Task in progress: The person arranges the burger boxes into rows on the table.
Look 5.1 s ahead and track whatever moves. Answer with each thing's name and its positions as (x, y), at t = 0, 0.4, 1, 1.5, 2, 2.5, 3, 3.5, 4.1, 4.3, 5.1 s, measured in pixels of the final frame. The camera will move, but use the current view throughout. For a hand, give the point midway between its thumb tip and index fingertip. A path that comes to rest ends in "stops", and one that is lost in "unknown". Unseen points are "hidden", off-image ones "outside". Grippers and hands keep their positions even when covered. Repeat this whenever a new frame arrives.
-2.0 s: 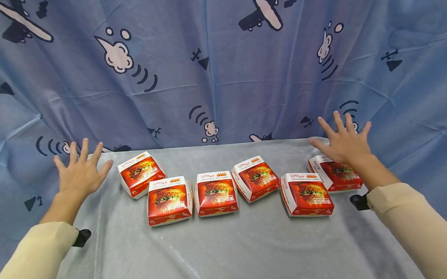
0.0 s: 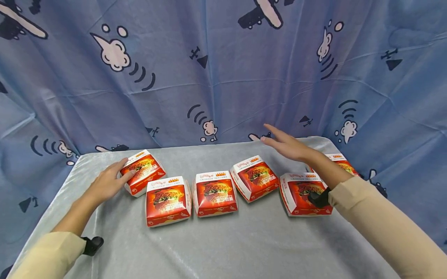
red and white burger box: (142, 172) (146, 169) (153, 165) (160, 162) (164, 160) (169, 159) (177, 159) (182, 159) (185, 159) stops
left hand: (140, 164) (143, 161) (150, 157) (156, 155) (159, 153) (165, 152) (173, 152) (178, 153) (180, 154) (181, 155) (185, 157)
right hand: (270, 132) (263, 134) (247, 139) (235, 143) (227, 145) (218, 147) (211, 151) (204, 158) stops

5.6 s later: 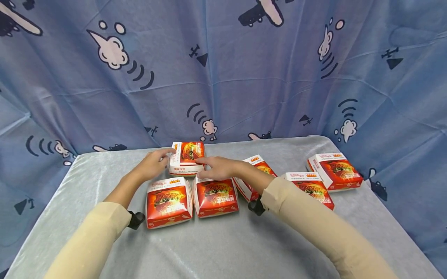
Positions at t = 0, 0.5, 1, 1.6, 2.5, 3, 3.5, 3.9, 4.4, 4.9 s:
right hand: (204, 167) (206, 163) (208, 160) (207, 158) (201, 166) (202, 163) stops

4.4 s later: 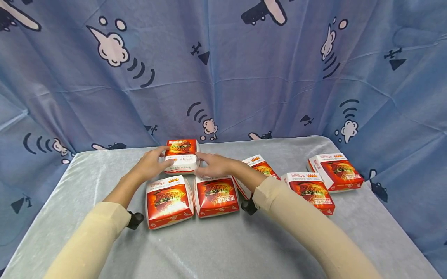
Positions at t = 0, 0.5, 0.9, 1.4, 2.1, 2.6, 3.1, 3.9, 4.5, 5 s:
red and white burger box: (217, 194) (217, 194) (217, 194) (217, 194) (217, 194) (217, 194) (216, 192) (220, 181) (221, 177) (221, 177)
red and white burger box: (256, 177) (256, 177) (256, 177) (256, 177) (256, 177) (256, 177) (256, 176) (259, 172) stops
left hand: (180, 154) (179, 154) (178, 154) (173, 154) (172, 179) (173, 182) (173, 180) (181, 184) stops
right hand: (203, 161) (202, 161) (201, 161) (201, 159) (196, 180) (187, 197) (191, 197) (196, 192) (199, 189) (195, 189)

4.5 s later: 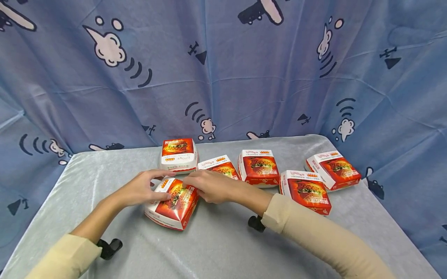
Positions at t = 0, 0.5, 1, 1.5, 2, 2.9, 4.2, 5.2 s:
left hand: (182, 185) (180, 185) (178, 185) (176, 181) (176, 183) (176, 185) (174, 181) (178, 162)
right hand: (198, 188) (193, 189) (190, 202) (195, 195) (196, 191) (192, 187) (193, 184) (218, 161)

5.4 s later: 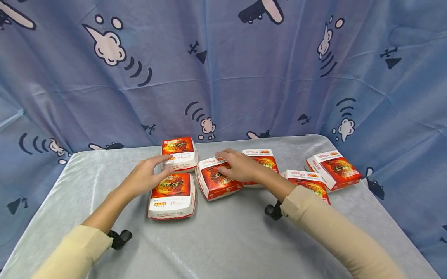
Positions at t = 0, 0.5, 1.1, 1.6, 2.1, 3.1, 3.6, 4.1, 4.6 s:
left hand: (181, 162) (181, 165) (195, 157) (214, 161) (221, 167) (221, 175) (222, 173) (224, 176) (223, 178)

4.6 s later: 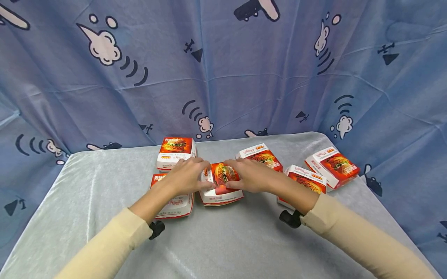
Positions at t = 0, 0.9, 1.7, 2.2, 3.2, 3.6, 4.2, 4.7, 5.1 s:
left hand: (221, 177) (222, 175) (221, 171) (221, 172) (220, 179) (219, 181) (220, 170) (219, 147) (219, 142)
right hand: (232, 174) (235, 177) (233, 178) (234, 178) (235, 177) (235, 179) (241, 165) (267, 152) (270, 155)

